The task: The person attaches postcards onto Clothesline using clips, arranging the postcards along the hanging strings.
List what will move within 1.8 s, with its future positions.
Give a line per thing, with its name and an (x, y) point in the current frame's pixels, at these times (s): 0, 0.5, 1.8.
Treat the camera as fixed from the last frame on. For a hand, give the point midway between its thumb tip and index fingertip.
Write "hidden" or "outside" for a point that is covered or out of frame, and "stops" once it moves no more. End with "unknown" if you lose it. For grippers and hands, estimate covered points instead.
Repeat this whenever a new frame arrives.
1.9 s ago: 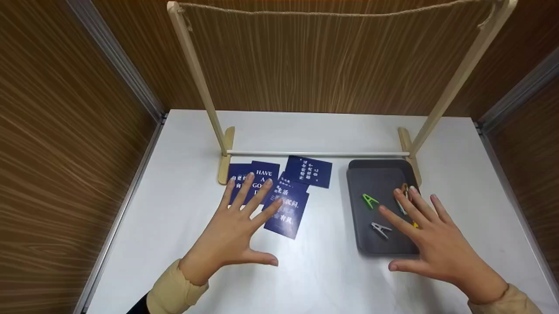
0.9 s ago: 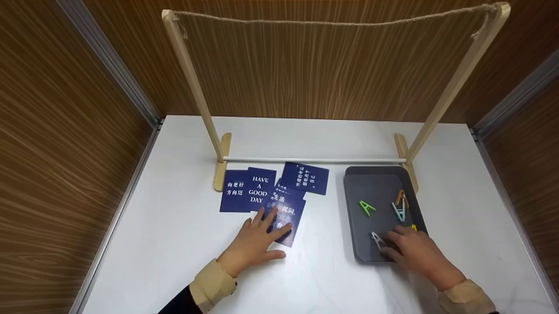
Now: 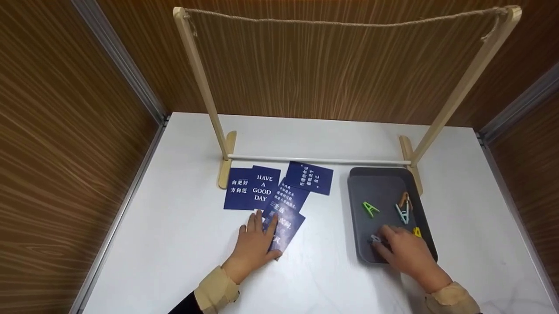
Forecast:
navy postcard with large 生活 text: (281, 228) (277, 230) (246, 134)
gray clothespin: (376, 239) (379, 239) (349, 127)
left hand: (283, 232) (274, 227) (248, 141)
right hand: (382, 239) (376, 239) (351, 121)

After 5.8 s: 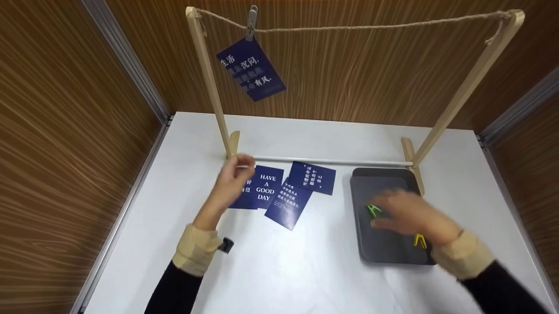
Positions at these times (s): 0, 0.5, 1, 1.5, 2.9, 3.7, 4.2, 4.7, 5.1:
navy postcard with several lines of small text: (288, 203) (288, 203) (290, 208) (289, 221) (287, 233) (292, 217) (304, 153) (301, 93) (301, 80)
green clothespin: (373, 209) (373, 209) (372, 208) hidden (383, 229) (384, 196) (391, 135) (366, 33) (335, 7)

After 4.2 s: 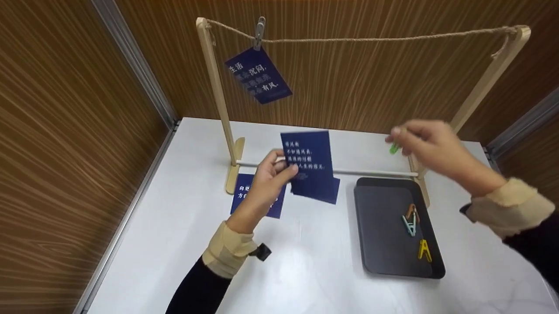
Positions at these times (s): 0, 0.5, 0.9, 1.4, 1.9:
navy postcard with several lines of small text: (308, 162) (306, 102) (307, 90) (308, 87) (301, 87)
green clothespin: (396, 147) (372, 46) (342, 20) (327, 29) (316, 36)
left hand: (300, 160) (299, 109) (300, 93) (301, 92) (295, 93)
right hand: (395, 136) (369, 49) (343, 8) (332, 11) (321, 17)

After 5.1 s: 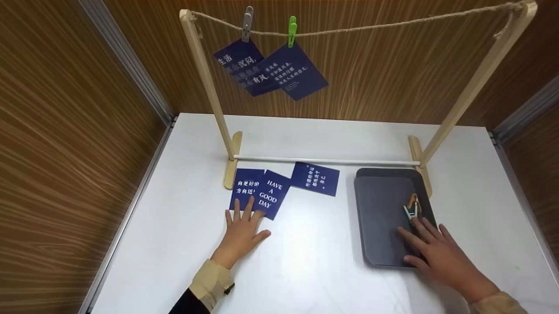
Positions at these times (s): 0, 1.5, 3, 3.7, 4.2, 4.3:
navy HAVE A GOOD DAY postcard: (271, 194) (273, 212) (329, 124) (344, 92) (339, 84) (341, 83)
yellow clothespin: hidden (414, 243) (403, 148) (369, 22) (350, 21) (347, 26)
left hand: (272, 219) (267, 214) (331, 141) (344, 114) (342, 106) (342, 105)
right hand: (406, 240) (417, 233) (406, 141) (375, 5) (356, 3) (353, 5)

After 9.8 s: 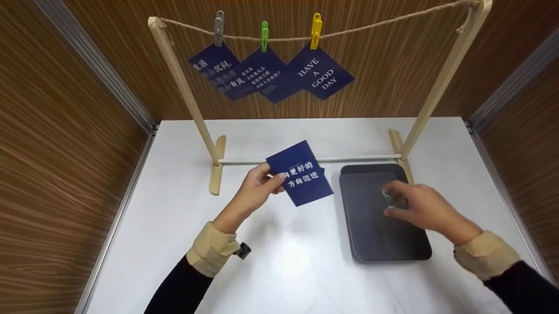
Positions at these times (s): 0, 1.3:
navy postcard with 向更好的 text: (300, 174) (351, 92)
light blue clothespin: (389, 198) (373, 23)
left hand: (290, 171) (337, 97)
right hand: (388, 199) (380, 0)

